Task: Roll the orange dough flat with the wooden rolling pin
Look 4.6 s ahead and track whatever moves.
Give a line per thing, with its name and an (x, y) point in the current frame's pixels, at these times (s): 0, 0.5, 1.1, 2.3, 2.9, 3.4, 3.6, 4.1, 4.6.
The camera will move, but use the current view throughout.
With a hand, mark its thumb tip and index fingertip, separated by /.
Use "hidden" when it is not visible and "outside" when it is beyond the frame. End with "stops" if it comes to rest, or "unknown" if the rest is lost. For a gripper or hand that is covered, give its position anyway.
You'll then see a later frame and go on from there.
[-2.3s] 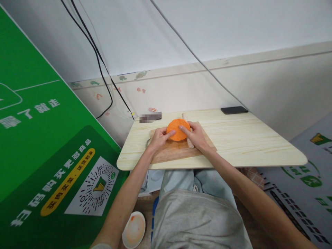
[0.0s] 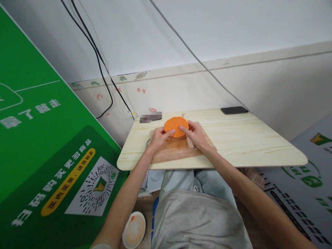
orange dough: (176, 127) (177, 126) (177, 131) (179, 138) (181, 141) stops
wooden rolling pin: (189, 140) (189, 140) (189, 140) (186, 123) (180, 135) (181, 136) (181, 135) (181, 131) (180, 132)
left hand: (177, 130)/(172, 134) (178, 131)/(174, 133) (180, 135)/(175, 135) (177, 137)/(176, 126) (162, 123)/(162, 123) (168, 129)/(168, 125) (168, 126)/(168, 121) (168, 123)/(169, 118) (169, 123)/(170, 119)
right hand: (179, 126)/(179, 127) (180, 125)/(182, 128) (179, 126)/(180, 128) (191, 127)/(187, 123) (189, 137)/(185, 132) (187, 130)/(186, 124) (187, 126)/(186, 121) (187, 121)/(186, 117) (188, 121)/(187, 116)

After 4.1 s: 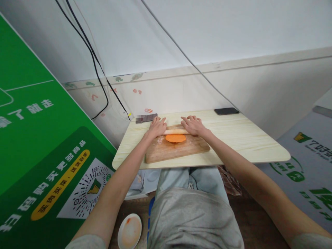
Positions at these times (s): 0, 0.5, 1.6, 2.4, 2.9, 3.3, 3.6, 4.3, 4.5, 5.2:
wooden rolling pin: (176, 131) (176, 132) (176, 141) (177, 146) (177, 139) (176, 133) (176, 134) (177, 138) (176, 139) (177, 144)
left hand: (164, 123)/(165, 118) (164, 124)/(166, 119) (164, 138)/(165, 132) (165, 145)/(166, 135) (166, 134)/(165, 127) (165, 127)/(164, 122) (165, 128)/(164, 123) unknown
right hand: (182, 121)/(182, 117) (183, 122)/(183, 117) (187, 138)/(187, 128) (188, 148)/(186, 134) (186, 134)/(185, 126) (185, 125)/(184, 118) (185, 126)/(184, 119) (185, 130)/(186, 123) (185, 133)/(185, 125) (187, 144)/(187, 131)

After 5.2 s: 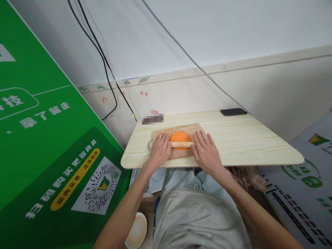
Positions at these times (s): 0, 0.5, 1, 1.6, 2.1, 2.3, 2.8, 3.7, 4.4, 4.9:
wooden rolling pin: (182, 145) (182, 136) (182, 136) (182, 139) (183, 142) (183, 143) (183, 145) (183, 147) (181, 136) (181, 138)
left hand: (169, 142)/(170, 134) (171, 130)/(171, 126) (170, 129)/(172, 127) (170, 131)/(171, 129) (171, 137)/(172, 133) (171, 138)/(173, 135) (171, 141)/(172, 135) (171, 145)/(172, 136) (171, 129)/(170, 124) (170, 132)/(170, 127)
right hand: (193, 145)/(192, 132) (190, 128)/(190, 123) (191, 128)/(191, 121) (193, 133)/(193, 124) (194, 139)/(196, 130) (195, 142)/(197, 131) (194, 145)/(197, 133) (193, 148)/(194, 136) (190, 128)/(190, 128) (190, 130)/(189, 129)

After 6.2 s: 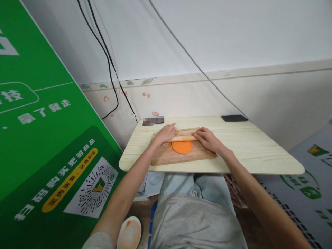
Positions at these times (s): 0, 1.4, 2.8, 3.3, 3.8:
wooden rolling pin: (183, 138) (188, 142) (192, 150) (190, 146) (186, 139)
left hand: (175, 128)/(175, 125) (176, 137)/(173, 129) (180, 150)/(178, 140) (180, 141)/(179, 135) (174, 132)/(175, 127)
right hand: (195, 135)/(191, 137) (201, 137)/(196, 133) (209, 157)/(205, 142) (203, 147)/(200, 138) (195, 131)/(194, 132)

